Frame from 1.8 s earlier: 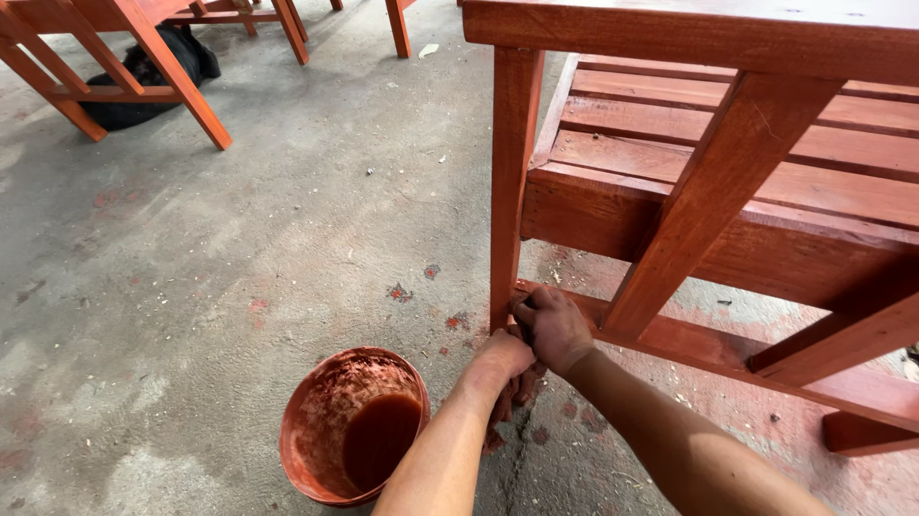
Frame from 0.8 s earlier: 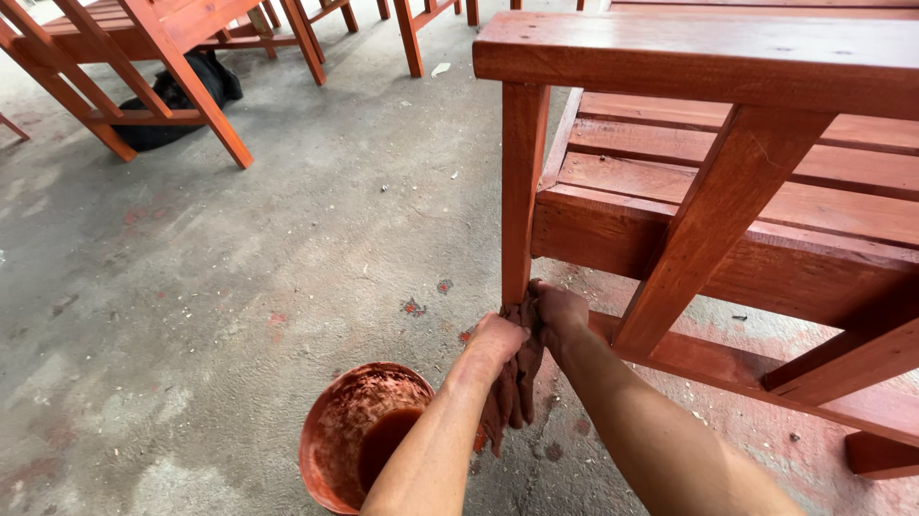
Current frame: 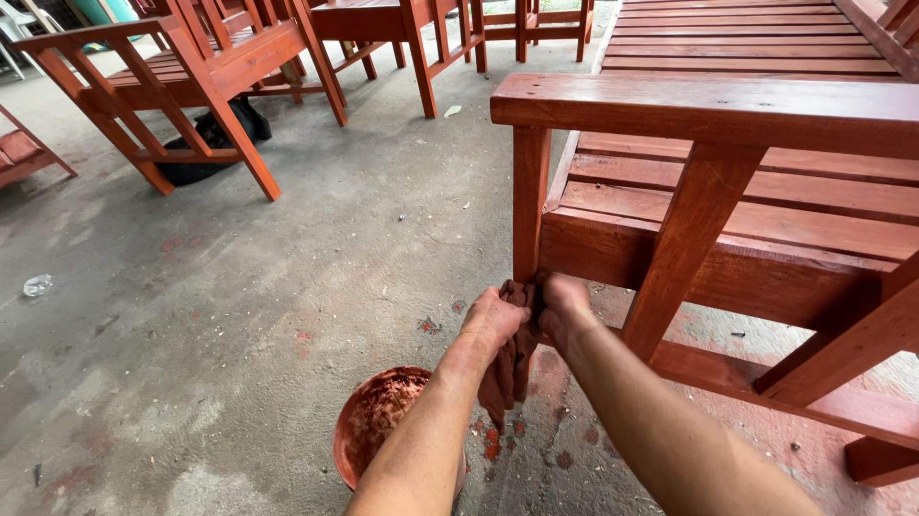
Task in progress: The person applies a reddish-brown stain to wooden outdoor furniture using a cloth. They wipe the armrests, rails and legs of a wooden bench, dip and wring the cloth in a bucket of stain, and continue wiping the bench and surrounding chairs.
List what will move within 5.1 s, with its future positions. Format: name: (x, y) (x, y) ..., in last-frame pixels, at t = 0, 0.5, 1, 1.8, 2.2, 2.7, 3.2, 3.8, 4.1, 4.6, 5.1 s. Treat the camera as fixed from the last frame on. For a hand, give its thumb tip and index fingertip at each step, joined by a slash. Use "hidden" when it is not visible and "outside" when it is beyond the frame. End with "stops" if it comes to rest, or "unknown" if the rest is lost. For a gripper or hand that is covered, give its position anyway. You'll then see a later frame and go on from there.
stain-soaked brown cloth: (510, 355) (516, 291) (523, 297) (542, 325) (541, 332) (518, 348) (510, 315) (564, 235) (575, 257) (581, 253) (632, 294)
left hand: (528, 311)/(507, 299) (529, 252)/(513, 231) (529, 223)/(523, 201) (578, 250)/(553, 229) (567, 276)/(560, 262) (538, 319)/(531, 295) (526, 281)/(510, 265) (578, 243)/(554, 220) (619, 261)/(604, 230) (588, 271)/(572, 242) (639, 321)/(634, 294)
right hand: (538, 276)/(524, 270) (540, 195)/(536, 191) (536, 163)/(549, 136) (544, 199)/(547, 196) (549, 206)/(544, 206) (561, 258)/(548, 255) (567, 265)/(547, 270) (584, 273)/(538, 285) (589, 285)/(558, 284) (569, 299)/(539, 302) (594, 324)/(567, 328)

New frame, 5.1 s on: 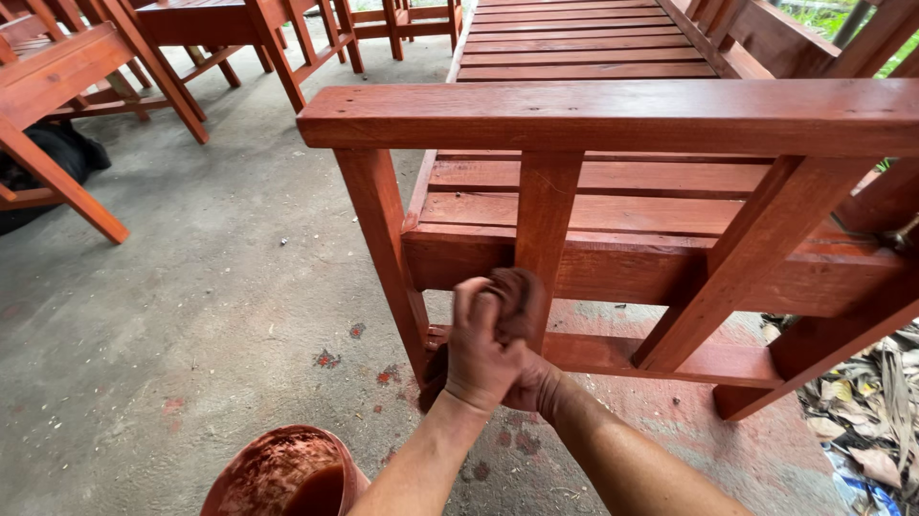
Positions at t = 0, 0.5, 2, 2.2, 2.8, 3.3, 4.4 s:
stain-soaked brown cloth: (510, 298) (492, 351) (560, 401) (545, 398) (552, 387) (603, 346) (413, 395)
left hand: (516, 327)/(506, 302) (594, 302)/(585, 292) (629, 364)/(623, 349) (604, 362)/(589, 340) (623, 365)/(616, 353) (611, 381)/(615, 379) (394, 339)/(379, 326)
right hand: (483, 332)/(458, 340) (535, 336)/(513, 336) (569, 419)/(552, 419) (558, 421)/(546, 416) (549, 433)/(538, 423) (534, 432)/(524, 426) (441, 451)/(438, 422)

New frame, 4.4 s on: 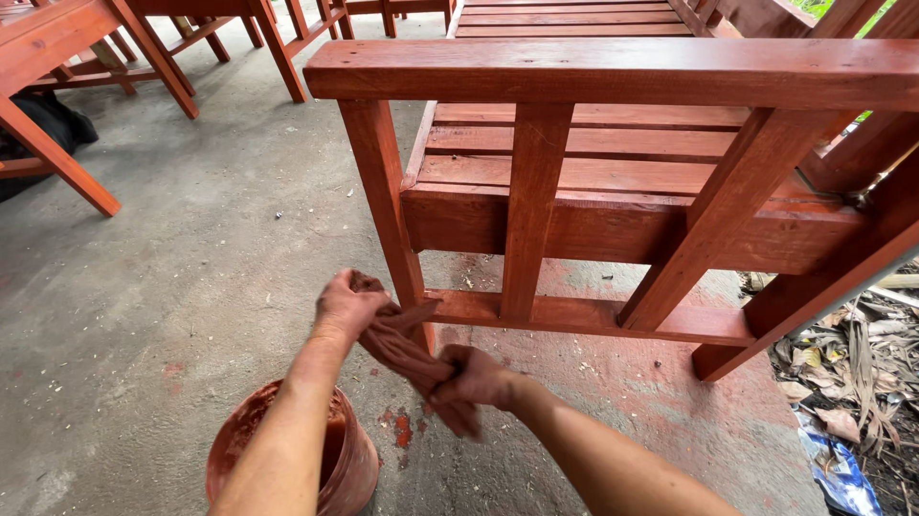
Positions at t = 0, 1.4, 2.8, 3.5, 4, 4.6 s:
stain-soaked brown cloth: (409, 353) (522, 373) (558, 346) (534, 372) (332, 349) (312, 425)
left hand: (392, 300)/(376, 289) (525, 375)/(519, 379) (559, 362)/(537, 347) (535, 355)/(523, 346) (321, 317)/(324, 299) (249, 372)/(231, 384)
right hand: (436, 403)/(433, 377) (532, 343)/(534, 311) (570, 354)/(594, 328) (565, 368)/(580, 355) (362, 354)/(354, 351) (306, 390)/(301, 368)

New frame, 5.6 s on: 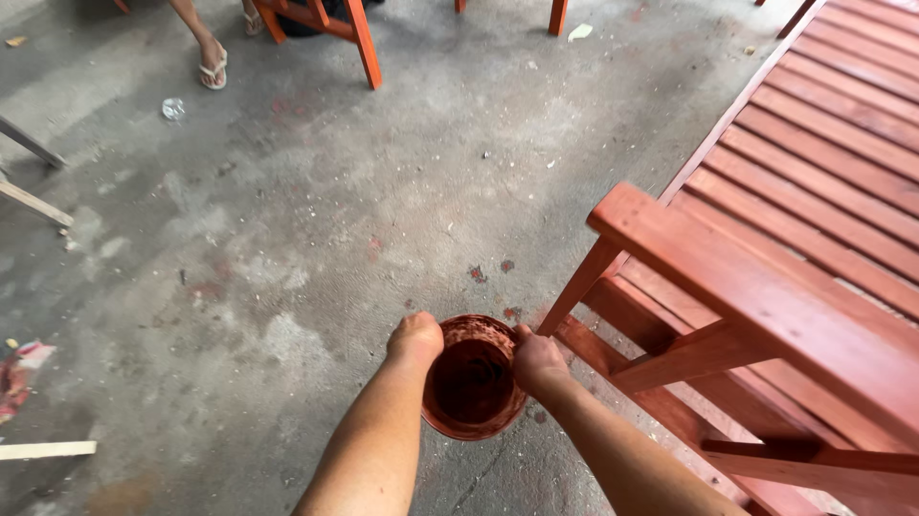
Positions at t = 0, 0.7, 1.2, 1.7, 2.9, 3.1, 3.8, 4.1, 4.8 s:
plastic stain bucket: (474, 377) (489, 376) (392, 366) outside hidden hidden hidden hidden hidden
left hand: (428, 330)/(429, 328) (396, 359)/(386, 351) (274, 383)/(269, 389) outside unknown
right hand: (521, 343)/(514, 336) (553, 290)/(552, 285) (412, 230)/(421, 227) outside unknown

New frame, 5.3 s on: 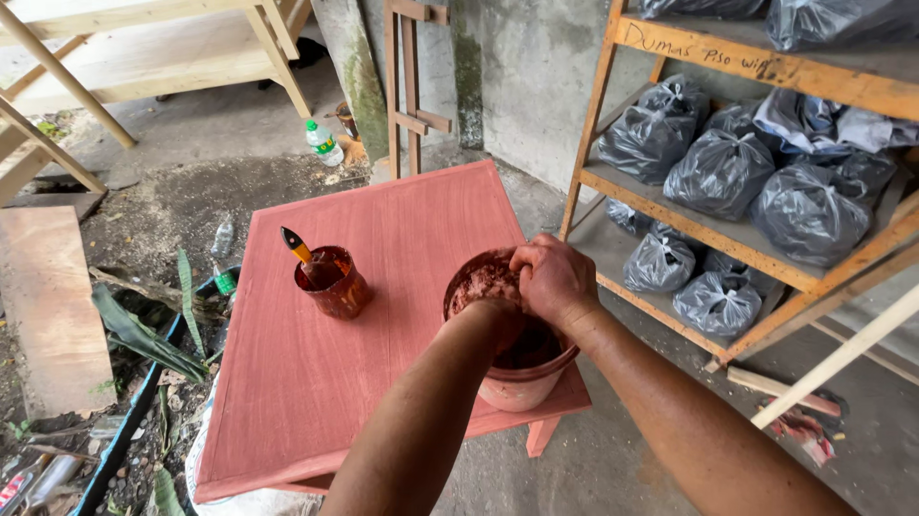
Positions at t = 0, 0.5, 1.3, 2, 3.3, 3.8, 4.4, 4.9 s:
stain-soaked brown cloth: (526, 341) (512, 332) (487, 276) (507, 283) (527, 237) (493, 296) (495, 285) (490, 263)
left hand: (502, 344)/(510, 340) (498, 322)/(509, 317) (475, 223)/(469, 219) (495, 267)/(484, 249) (476, 108)/(456, 105) (462, 277)/(462, 285) (473, 274)/(465, 272) (462, 280)/(465, 276)
right hand: (528, 266)/(516, 267) (533, 266)/(519, 267) (484, 290)/(491, 253) (498, 226)/(489, 231) (496, 182)/(494, 122) (510, 288)/(488, 294) (490, 253)/(474, 251) (482, 199)/(467, 192)

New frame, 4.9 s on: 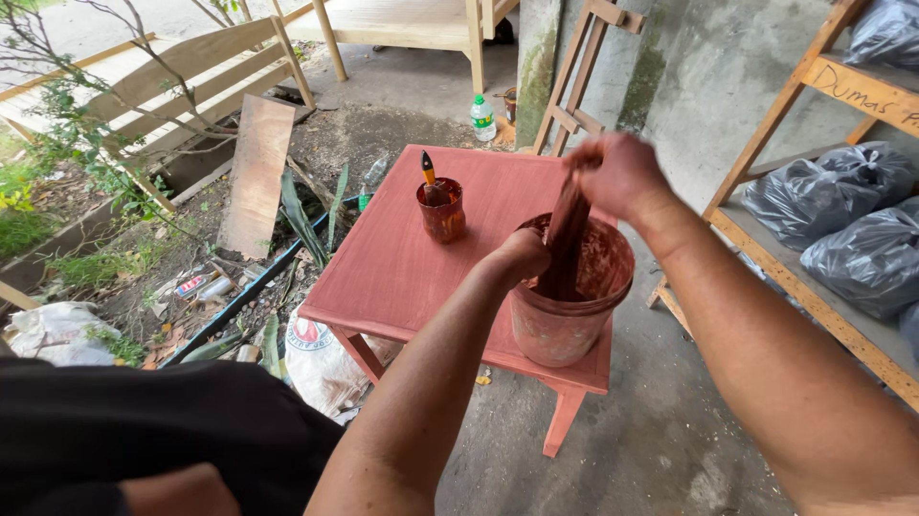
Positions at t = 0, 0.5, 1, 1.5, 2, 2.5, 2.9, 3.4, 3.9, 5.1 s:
stain-soaked brown cloth: (567, 236) (554, 266) (564, 210) (565, 233) (568, 242) (561, 238) (560, 251) (552, 257) (576, 226) (555, 270)
left hand: (545, 256)/(550, 255) (543, 262)/(543, 263) (585, 247)/(578, 226) (558, 249)/(560, 222) (573, 228)/(562, 211) (561, 226)/(554, 208) (567, 232)/(561, 221) (556, 236)/(543, 221) (588, 218)/(568, 202) (547, 280)/(542, 262)
right hand: (579, 177)/(569, 167) (572, 253)/(554, 250) (570, 159)/(564, 152) (604, 203)/(604, 196) (561, 277)/(558, 232) (548, 282)/(556, 229) (556, 275)/(561, 240) (555, 275)/(560, 235) (546, 249)/(551, 227) (548, 295)/(548, 267)

